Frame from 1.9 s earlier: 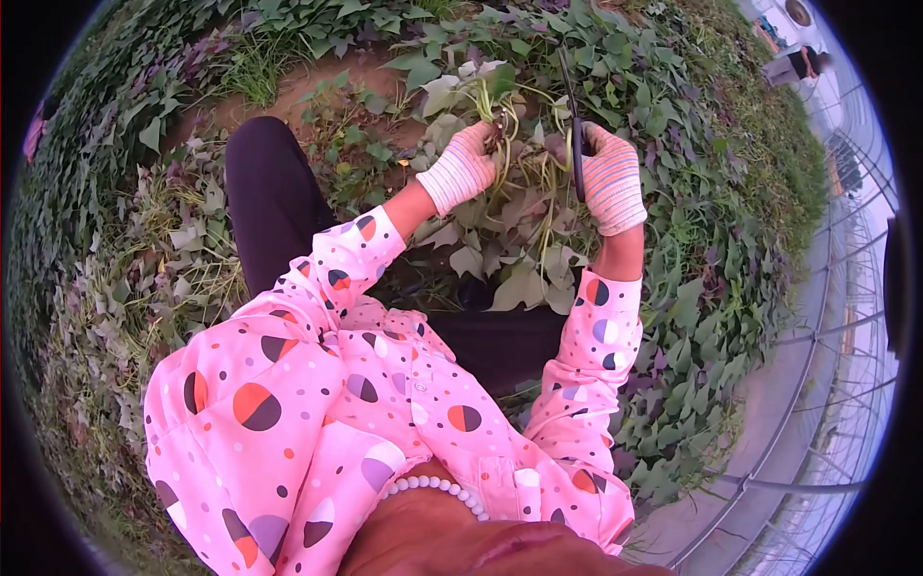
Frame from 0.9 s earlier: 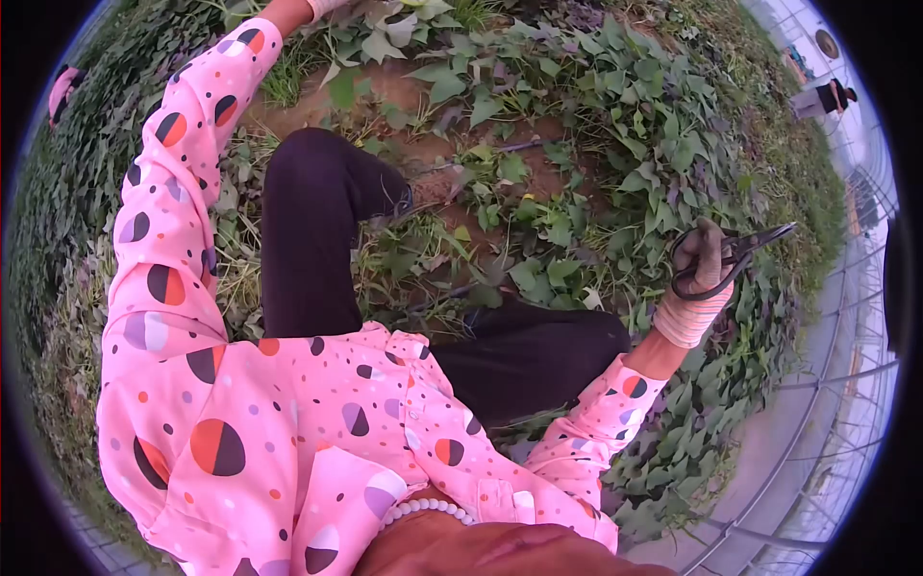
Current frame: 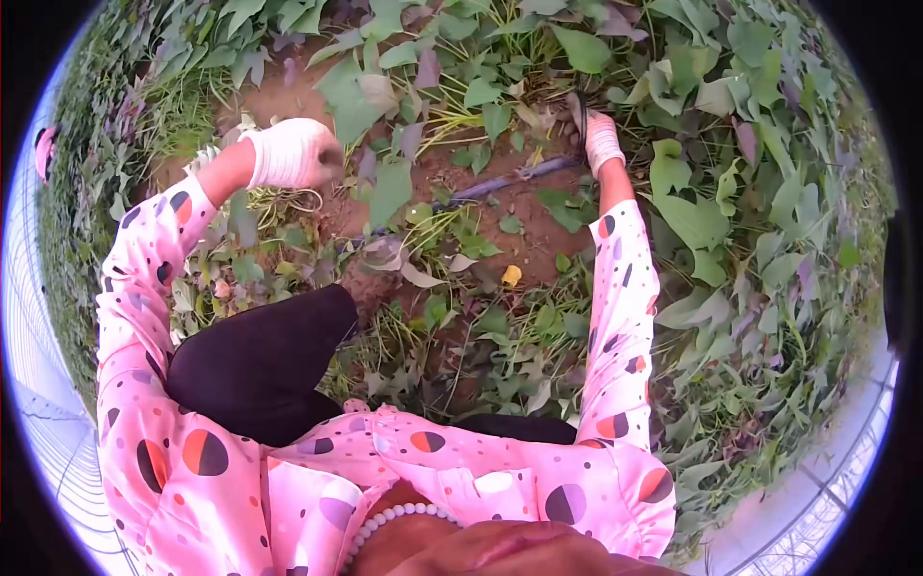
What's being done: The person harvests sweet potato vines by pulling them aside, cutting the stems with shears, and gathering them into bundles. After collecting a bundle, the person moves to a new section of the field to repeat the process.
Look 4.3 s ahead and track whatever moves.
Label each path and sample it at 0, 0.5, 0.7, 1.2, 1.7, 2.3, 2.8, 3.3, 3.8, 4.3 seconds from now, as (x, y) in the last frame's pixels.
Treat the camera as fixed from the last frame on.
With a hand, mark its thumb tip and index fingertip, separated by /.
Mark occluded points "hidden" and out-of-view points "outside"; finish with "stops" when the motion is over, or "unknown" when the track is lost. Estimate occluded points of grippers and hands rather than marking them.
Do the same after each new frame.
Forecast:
black metal shears: (580, 115) (548, 168) (543, 162) (535, 161) (574, 162) (547, 144) (546, 185) (572, 207) (552, 166) (551, 153)
bundle of sweet potato vines: (397, 101) (410, 83) (410, 92) (409, 99) (374, 119) (402, 146) (467, 157) (479, 110) (305, 58) (358, 65)
left hand: (333, 176)/(328, 172) (479, 118)/(479, 100) (483, 124)/(491, 107) (489, 131)/(481, 109) (400, 76)/(397, 72) (441, 85)/(446, 82) (554, 105)/(548, 99) (497, 97)/(493, 88) (319, 79)/(313, 71) (325, 47)/(323, 37)
right hand: (567, 98)/(560, 120) (539, 156)/(535, 195) (534, 144)/(528, 183) (521, 147)/(524, 180) (561, 154)/(551, 180) (539, 125)/(529, 157) (537, 184)/(547, 190) (557, 209)/(562, 216) (541, 146)/(535, 171) (551, 142)/(558, 161)

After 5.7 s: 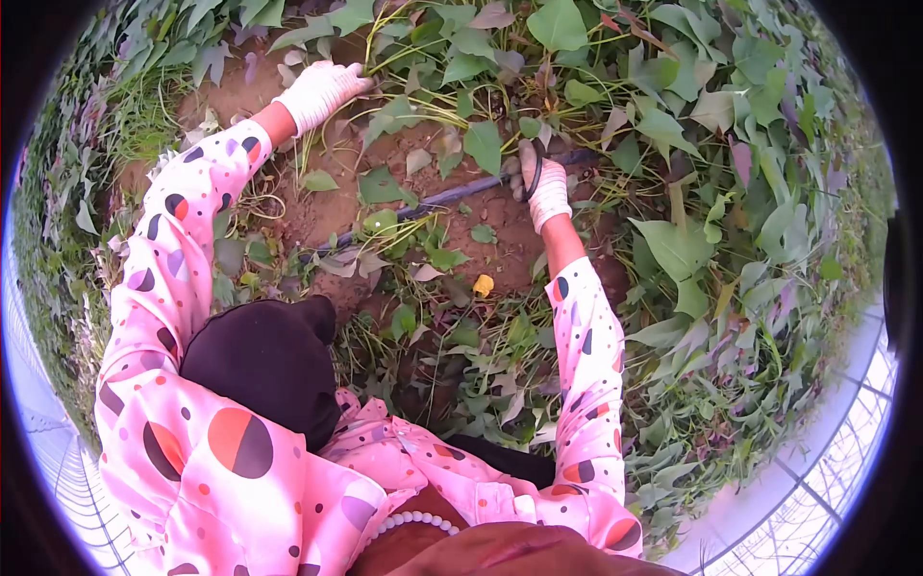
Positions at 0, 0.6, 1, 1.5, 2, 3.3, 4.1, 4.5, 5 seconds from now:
black metal shears: (535, 161) (523, 154) (524, 160) (552, 147) (486, 178) (564, 89) (504, 194) (475, 184) (532, 104)
bundle of sweet potato vines: (339, 101) (354, 92) (302, 95) (375, 183) (372, 193) (396, 187) (428, 219) (334, 156) (314, 127)
left hand: (346, 94)/(367, 84) (346, 89)/(361, 83) (303, 78)/(296, 74) (396, 198)/(381, 202) (353, 157)/(360, 152) (428, 199)/(422, 196) (454, 235)/(449, 200) (264, 103)/(274, 104) (274, 94)/(284, 92)
right hand: (523, 138)/(510, 171) (521, 119)/(500, 151) (516, 144)/(520, 168) (542, 160)/(556, 153) (462, 185)/(445, 186) (564, 107)/(573, 89) (467, 214)/(466, 203) (452, 211)/(448, 207) (519, 89)/(511, 97)

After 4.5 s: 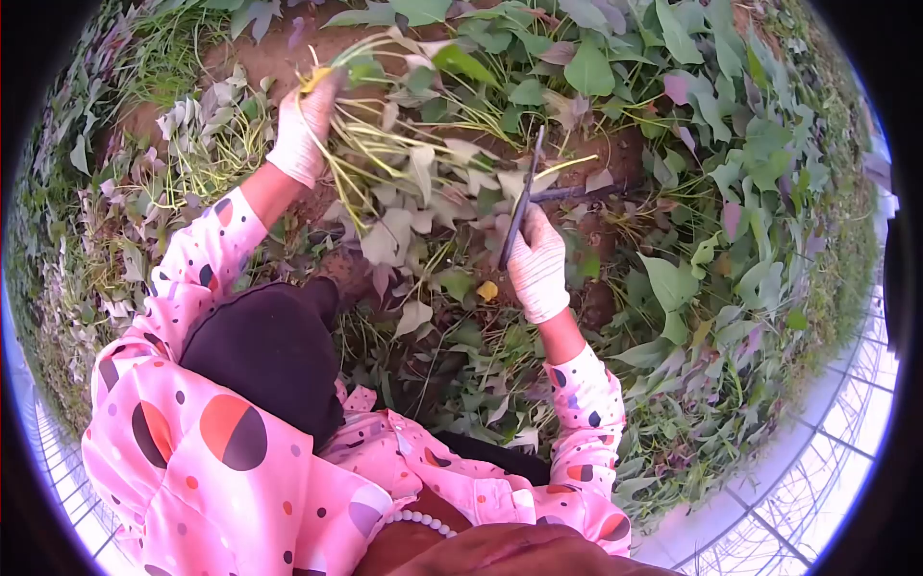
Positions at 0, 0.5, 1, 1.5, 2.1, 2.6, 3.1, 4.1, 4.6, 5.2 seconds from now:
black metal shears: (522, 202) (566, 136) (506, 168) (503, 176) (507, 195) (509, 220) (512, 146) (568, 161) (577, 140) (582, 138)
bundle of sweet potato vines: (382, 144) (358, 111) (413, 94) (428, 96) (411, 57) (224, 144) (243, 133) (247, 97) stops
bundle of sweet potato vines: hidden hidden hidden hidden hidden hidden hidden (471, 54) (471, 71) (505, 38)
left hand: (338, 74)/(343, 78) (331, 66)/(342, 68) (468, 110)/(484, 100) (464, 112)/(478, 105) (416, 83)/(429, 71) (199, 145)/(198, 131) (204, 184)/(225, 137) (503, 93)/(524, 79) (514, 116)/(542, 110) (531, 73)/(546, 71)
right hand: (498, 222)/(492, 217) (559, 120)/(548, 124) (508, 143)/(485, 171) (506, 148)/(487, 180) (508, 179)/(497, 196) (506, 207)/(497, 221) (509, 132)/(510, 146) (576, 150)/(546, 151) (568, 127)/(584, 151) (580, 134)/(603, 148)

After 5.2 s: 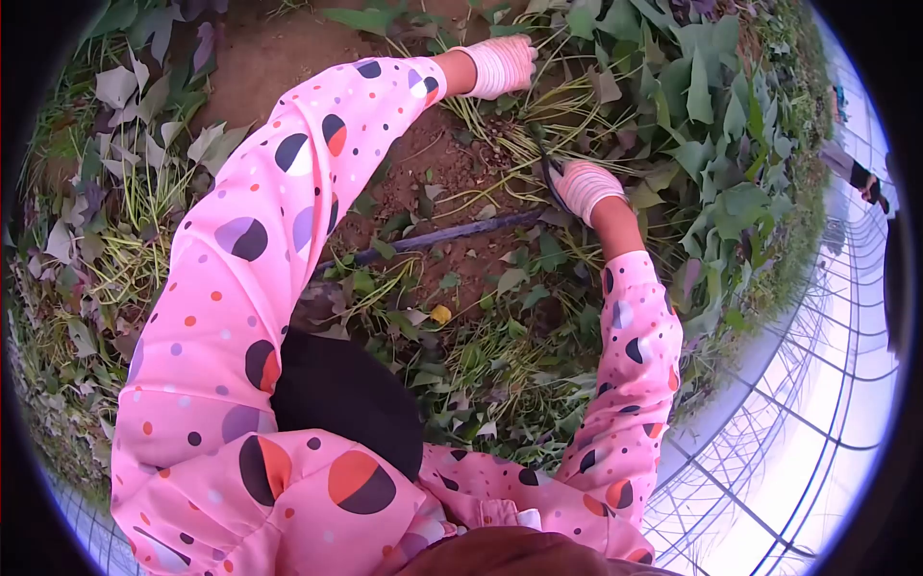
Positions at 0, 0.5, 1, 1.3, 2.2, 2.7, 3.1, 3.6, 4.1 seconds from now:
black metal shears: (548, 170) (544, 160) (543, 154) (542, 150) (497, 185) (495, 172) (492, 169) (485, 351) (598, 291)
bundle of sweet potato vines: (469, 36) (469, 41) (449, 38) (439, 41) (282, 35) (355, 91) (371, 88) (383, 265) (503, 337)
left hand: (496, 84)/(513, 81) (505, 86)/(513, 81) (487, 92)/(497, 78) (485, 98)/(484, 81) (304, 21)/(308, 3) (429, 121)/(443, 107) (429, 127)/(442, 110) (347, 278)/(365, 271) (497, 352)/(513, 341)
right hand: (548, 170)/(569, 180) (547, 156)/(571, 158) (545, 153)/(567, 153) (547, 144)/(568, 146) (483, 182)/(484, 205) (499, 142)/(468, 187) (487, 141)/(465, 179) (487, 349)/(499, 350) (593, 285)/(585, 288)

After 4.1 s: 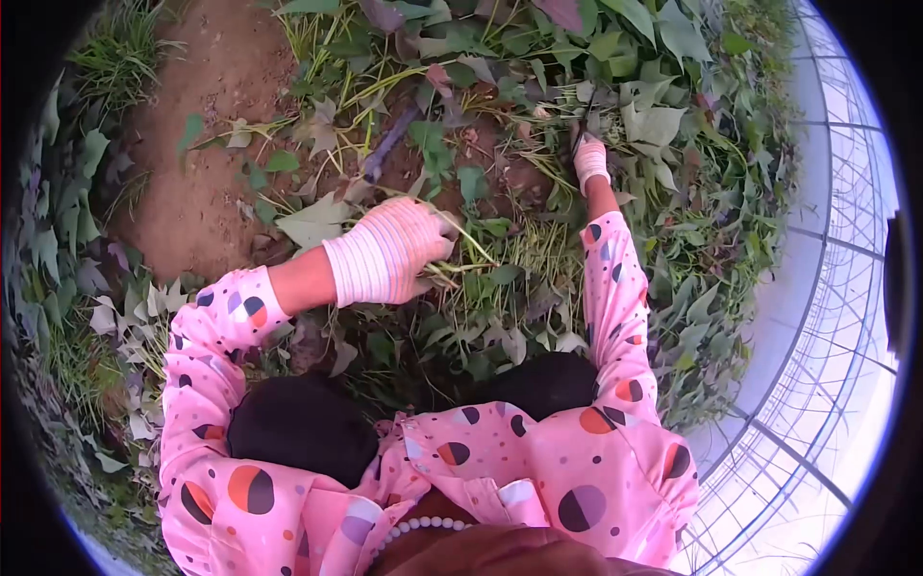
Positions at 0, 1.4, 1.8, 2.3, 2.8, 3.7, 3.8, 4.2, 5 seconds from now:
black metal shears: (581, 127) (479, 156) (501, 155) (498, 140) (511, 140) (517, 234) (511, 258) (510, 206) (486, 149)
bundle of sweet potato vines: (418, 252) (384, 131) (415, 110) (401, 117) (382, 142) (411, 243) (472, 260) (276, 259) (352, 213)
left hand: (425, 272)/(436, 247) (418, 125)/(418, 98) (447, 93)/(454, 81) (436, 98)/(442, 80) (419, 114)/(413, 89) (455, 258)/(453, 220) (466, 293)/(467, 248) (194, 251)/(190, 239) (379, 264)/(387, 242)
right hand: (569, 126)/(569, 135) (484, 130)/(453, 153) (505, 128)/(474, 159) (499, 113)/(475, 135) (509, 146)/(522, 139) (487, 260)/(498, 244) (473, 284)/(482, 259) (494, 199)/(466, 220) (490, 122)/(463, 144)

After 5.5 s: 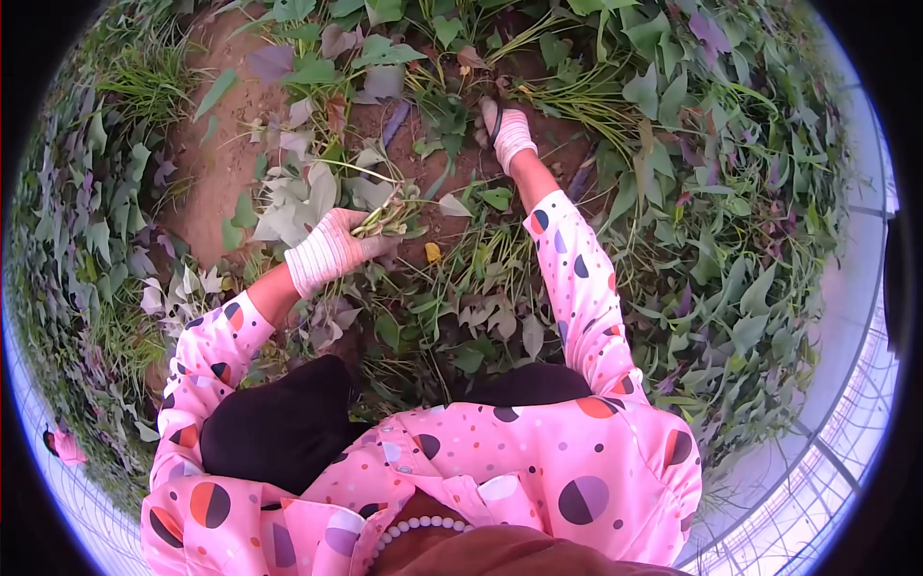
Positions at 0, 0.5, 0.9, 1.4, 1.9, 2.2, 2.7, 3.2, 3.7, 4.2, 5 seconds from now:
black metal shears: (495, 118) (529, 115) (438, 208) (580, 134) (577, 119) (577, 131) (564, 123) (477, 151) (409, 220) (403, 224) (410, 241)
bundle of sweet potato vines: (346, 209) (337, 209) (383, 212) (325, 199) (377, 203) (374, 201) (377, 201) (370, 198) (358, 210) stops
left hand: (392, 242)/(391, 244) (395, 227)/(396, 233) (411, 227)/(406, 212) (288, 182)/(294, 191) (388, 198)/(385, 202) (386, 197)/(385, 201) (390, 197)/(387, 201) (382, 169)/(388, 165) (358, 196)/(372, 177) (358, 205)/(370, 185) (354, 218)/(370, 195)
right hand: (481, 97)/(475, 121) (531, 133)/(542, 127) (407, 238)/(409, 237) (564, 99)/(558, 135) (564, 89)/(558, 120) (562, 100)/(554, 139) (552, 101)/(559, 118) (463, 176)/(471, 171) (401, 234)/(406, 218) (390, 255)/(398, 221) (396, 259)/(398, 232)

